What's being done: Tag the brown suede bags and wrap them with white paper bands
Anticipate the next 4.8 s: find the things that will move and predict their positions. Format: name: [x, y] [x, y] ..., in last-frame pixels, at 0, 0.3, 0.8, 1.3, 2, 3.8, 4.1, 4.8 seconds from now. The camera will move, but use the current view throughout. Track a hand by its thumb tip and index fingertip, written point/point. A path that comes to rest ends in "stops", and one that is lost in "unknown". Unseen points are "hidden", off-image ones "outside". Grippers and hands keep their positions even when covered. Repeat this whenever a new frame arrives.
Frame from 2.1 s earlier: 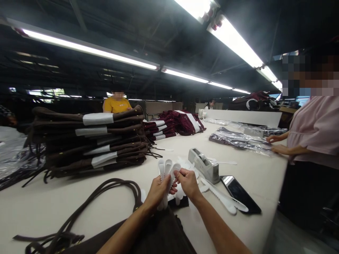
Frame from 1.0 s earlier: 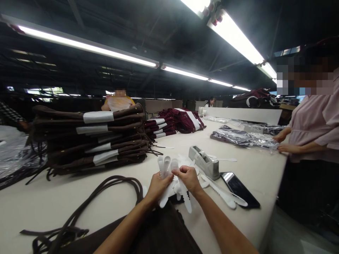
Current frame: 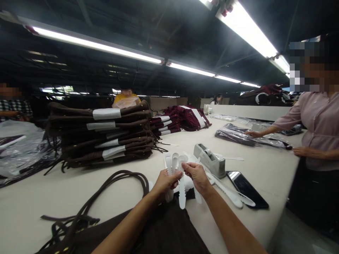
bunch of white plastic ties: [171, 171] [169, 170] [168, 170] [170, 172] [166, 167] [167, 184] [171, 185] [173, 184]
left hand: [184, 172]/[179, 176] [178, 165]/[178, 172] [176, 164]/[177, 172] [181, 167]/[183, 176] [176, 162]/[176, 172] [174, 172]/[175, 179] [179, 175]/[178, 183] [181, 176]/[182, 188]
right hand: [182, 164]/[183, 169] [188, 162]/[191, 163] [191, 159]/[192, 162] [181, 164]/[183, 171] [188, 161]/[189, 163] unknown

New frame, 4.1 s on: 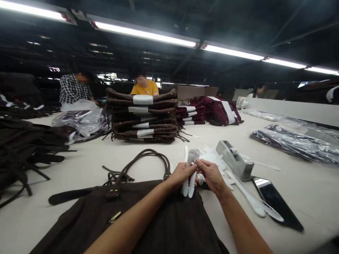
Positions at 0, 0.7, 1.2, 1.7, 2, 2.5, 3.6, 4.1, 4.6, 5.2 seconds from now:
brown suede bag: [140, 226] [140, 226] [140, 226] [140, 226] [140, 226] [140, 226] [140, 226] [140, 226] [140, 226] outside
bunch of white plastic ties: [190, 171] [192, 171] [185, 162] [196, 168] [189, 176] [191, 164] [198, 167] [202, 168] [177, 174] hidden
left hand: [199, 165]/[197, 171] [202, 166]/[200, 177] [189, 157]/[190, 165] [200, 164]/[199, 174] [197, 164]/[195, 172] [192, 160]/[191, 168] [202, 167]/[201, 177] [207, 170]/[205, 176] [188, 155]/[188, 159] [54, 251]/[63, 234]
right hand: [195, 161]/[192, 167] [195, 163]/[196, 170] [207, 159]/[207, 162] [198, 161]/[199, 169] [197, 161]/[197, 170] [206, 159]/[206, 166] [201, 161]/[199, 167] [213, 156]/[212, 160] [224, 155]/[226, 153] [210, 191]/[209, 182]

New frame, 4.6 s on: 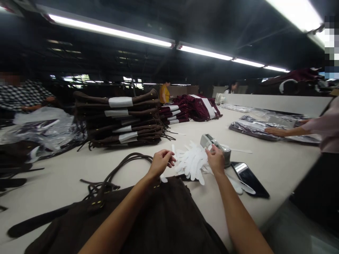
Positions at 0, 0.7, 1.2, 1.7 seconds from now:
brown suede bag: [143, 222] outside outside outside
left hand: [173, 152]/[174, 156] outside unknown
right hand: [206, 147]/[209, 145] [196, 182]/[195, 174] [187, 233]/[190, 195] [163, 198]/[165, 171]

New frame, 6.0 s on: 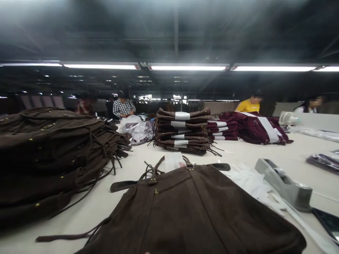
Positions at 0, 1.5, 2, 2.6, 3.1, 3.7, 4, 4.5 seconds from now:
brown suede bag: [183, 215] [189, 204] [177, 213] [179, 209] [176, 203] [173, 185] [175, 182] [171, 178]
white plastic tie: hidden hidden [199, 169] [199, 169] [196, 155] [183, 139] [181, 140] [179, 142]

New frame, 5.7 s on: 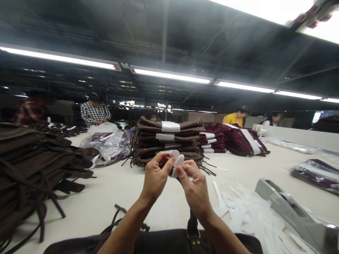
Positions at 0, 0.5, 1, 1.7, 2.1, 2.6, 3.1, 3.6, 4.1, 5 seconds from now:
brown suede bag: [162, 244] [162, 246] [162, 246] [159, 251] [161, 252] [159, 253] [159, 252] [159, 251] [163, 248] [164, 246]
white plastic tie: [176, 160] [177, 163] [172, 167] [182, 170] [178, 166] [163, 196] [179, 164] [173, 169] [177, 172] [175, 165]
left hand: [174, 158]/[174, 158] [177, 159]/[177, 160] [169, 156]/[167, 161] [168, 155]/[167, 158] [176, 160]/[176, 161] [174, 163]/[174, 162] unknown
right hand: [178, 168]/[174, 172] [182, 166]/[176, 167] [184, 176]/[176, 175] [226, 174]/[230, 177] [180, 171]/[180, 166] [163, 191]/[164, 199] [174, 181]/[178, 173] [171, 178]/[177, 174] [178, 171]/[173, 169] [179, 168]/[180, 172]

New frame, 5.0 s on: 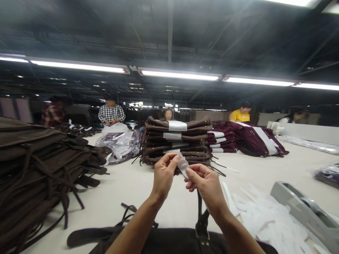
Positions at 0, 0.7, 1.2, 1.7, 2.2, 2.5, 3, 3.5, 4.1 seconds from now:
brown suede bag: [172, 243] [173, 244] [175, 243] [177, 242] [178, 242] [178, 243] [129, 248] [126, 252] [164, 252]
white plastic tie: [182, 164] [183, 165] [191, 166] [193, 166] [192, 166] [191, 167] [189, 172] [187, 173] [184, 174]
left hand: [179, 156]/[180, 158] [180, 156]/[180, 157] [188, 165]/[192, 164] [186, 167]/[193, 164] [187, 169]/[193, 166] [187, 167]/[190, 166] [203, 179]/[198, 164] [200, 174]/[200, 175] [191, 168]/[190, 165]
right hand: [186, 167]/[187, 171] [187, 167]/[189, 174] [194, 162]/[193, 170] [196, 161]/[194, 168] [195, 163]/[191, 161] [192, 165]/[189, 162] [195, 171]/[196, 170] [201, 175]/[200, 175] [190, 177]/[186, 179]

